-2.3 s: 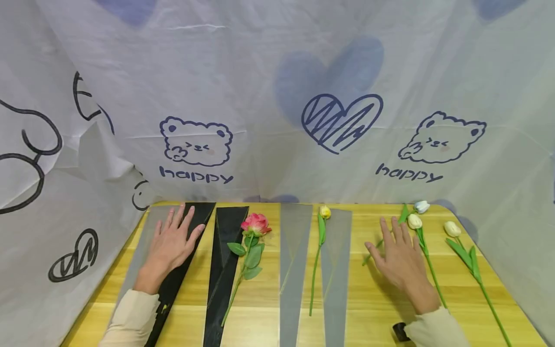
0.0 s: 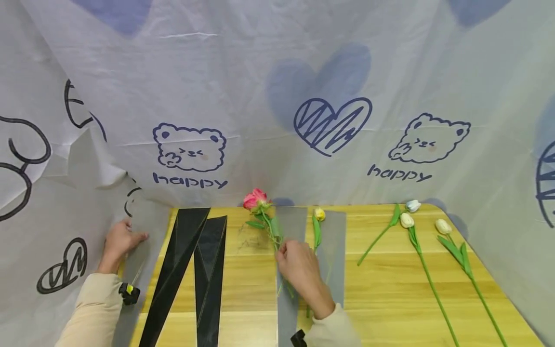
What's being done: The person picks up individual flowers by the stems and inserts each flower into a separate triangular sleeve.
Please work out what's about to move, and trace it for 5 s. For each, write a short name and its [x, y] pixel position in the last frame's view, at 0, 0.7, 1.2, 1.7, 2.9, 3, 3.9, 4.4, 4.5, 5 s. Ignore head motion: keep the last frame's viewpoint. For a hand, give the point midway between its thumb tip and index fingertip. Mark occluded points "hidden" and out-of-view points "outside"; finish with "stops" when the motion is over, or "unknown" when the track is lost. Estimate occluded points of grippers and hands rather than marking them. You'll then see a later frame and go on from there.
pink rose: [272, 234] [316, 196] [333, 192] [336, 194] [339, 191] [339, 191] [326, 193] [335, 191] stops
translucent gray triangular sleeve: [140, 262] [189, 241] [215, 247] [222, 254] [228, 256] [228, 256] [243, 252] [262, 259] stops
left hand: [145, 229] [191, 195] [211, 199] [226, 208] [237, 212] [235, 211] [231, 197] [232, 207] [237, 211] [251, 222]
right hand: [279, 252] [316, 218] [328, 216] [330, 218] [334, 214] [334, 214] [323, 217] [330, 215] stops

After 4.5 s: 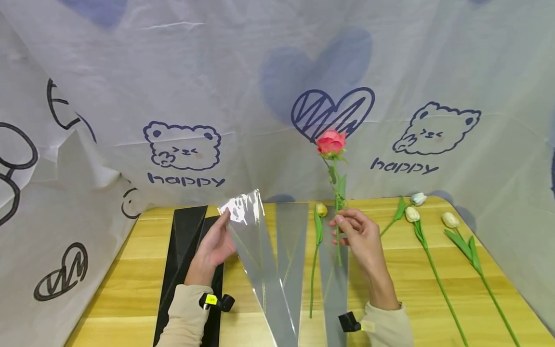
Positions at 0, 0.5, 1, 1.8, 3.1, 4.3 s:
pink rose: [336, 188] [338, 187] [336, 189] [337, 188] [335, 190] [351, 185]
translucent gray triangular sleeve: [260, 262] [261, 261] [258, 257] [260, 262] [251, 271] [263, 268]
left hand: [235, 210] [250, 221] [252, 217] [244, 212] [246, 219] [259, 216]

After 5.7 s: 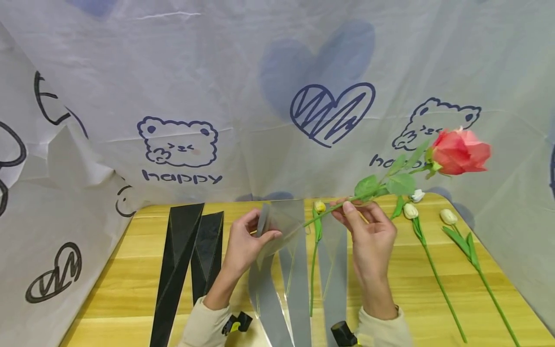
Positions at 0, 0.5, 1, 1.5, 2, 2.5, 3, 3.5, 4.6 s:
pink rose: [386, 183] [365, 188] [346, 195] [333, 206] [334, 207] [327, 207] [322, 205] [337, 221] [324, 227]
translucent gray triangular sleeve: [266, 275] [267, 274] [268, 274] [268, 273] [268, 274] [274, 276] [276, 275] [273, 279] [285, 283]
left hand: [277, 224] [278, 225] [280, 226] [281, 227] [285, 231] [290, 233] [287, 232] [292, 242] [300, 242]
right hand: [341, 203] [324, 208] [311, 213] [307, 220] [307, 224] [304, 223] [327, 208] [343, 212] [321, 216]

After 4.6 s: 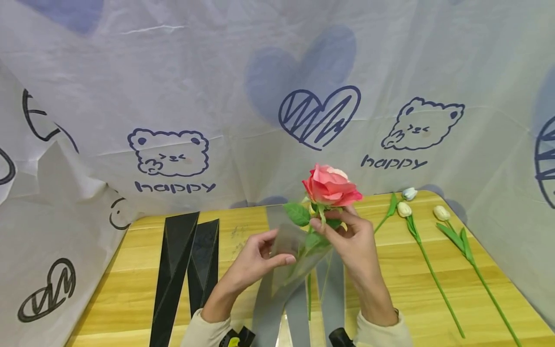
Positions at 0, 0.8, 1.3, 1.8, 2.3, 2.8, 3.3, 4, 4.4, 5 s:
pink rose: [316, 229] [316, 230] [311, 237] [317, 235] [313, 243] [303, 233] [281, 226] [284, 239] [280, 244] [277, 263]
translucent gray triangular sleeve: [279, 287] [285, 288] [282, 289] [280, 291] [277, 290] [279, 286] [285, 282] [270, 288] stops
left hand: [294, 246] [297, 243] [296, 247] [301, 253] [304, 253] [297, 245] [291, 238] [294, 243] [290, 242] [291, 238]
right hand: [312, 218] [315, 218] [308, 227] [312, 225] [313, 228] [328, 218] [317, 213] [303, 199] [291, 210] [279, 220]

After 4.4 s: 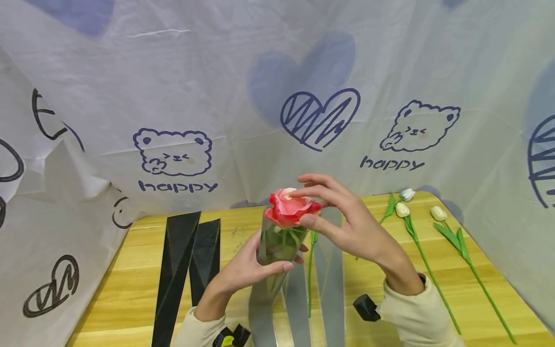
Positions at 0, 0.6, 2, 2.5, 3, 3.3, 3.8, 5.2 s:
pink rose: [283, 241] [281, 259] [131, 247] [133, 255] [139, 255] [136, 259] stops
translucent gray triangular sleeve: [269, 286] [274, 287] [127, 284] [124, 291] [130, 290] [124, 288] stops
black triangular sleeve: [173, 272] [173, 272] [173, 272] [173, 272] [173, 272] [175, 274] [178, 275] [196, 272]
yellow tulip: [311, 254] [311, 254] [311, 254] [311, 254] [311, 254] [312, 248] [312, 247] [332, 235]
left hand: [291, 239] [293, 235] [143, 222] [144, 234] [154, 232] [182, 245] [184, 243] [200, 232]
right hand: [293, 207] [282, 217] [333, 215] [330, 220] [323, 226] [308, 241] [304, 253] [325, 230]

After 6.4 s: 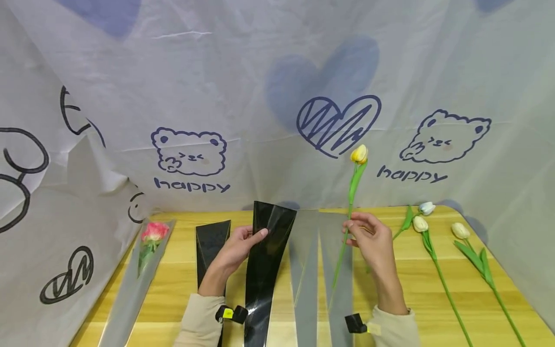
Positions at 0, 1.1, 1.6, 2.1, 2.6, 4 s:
yellow tulip: [349, 214] [421, 184] [404, 187] [385, 191] [368, 192] [351, 201]
left hand: [266, 233] [283, 239] [284, 239] [285, 239] [287, 239] [291, 240]
right hand: [343, 216] [383, 200] [369, 202] [358, 204] [343, 206] [325, 215]

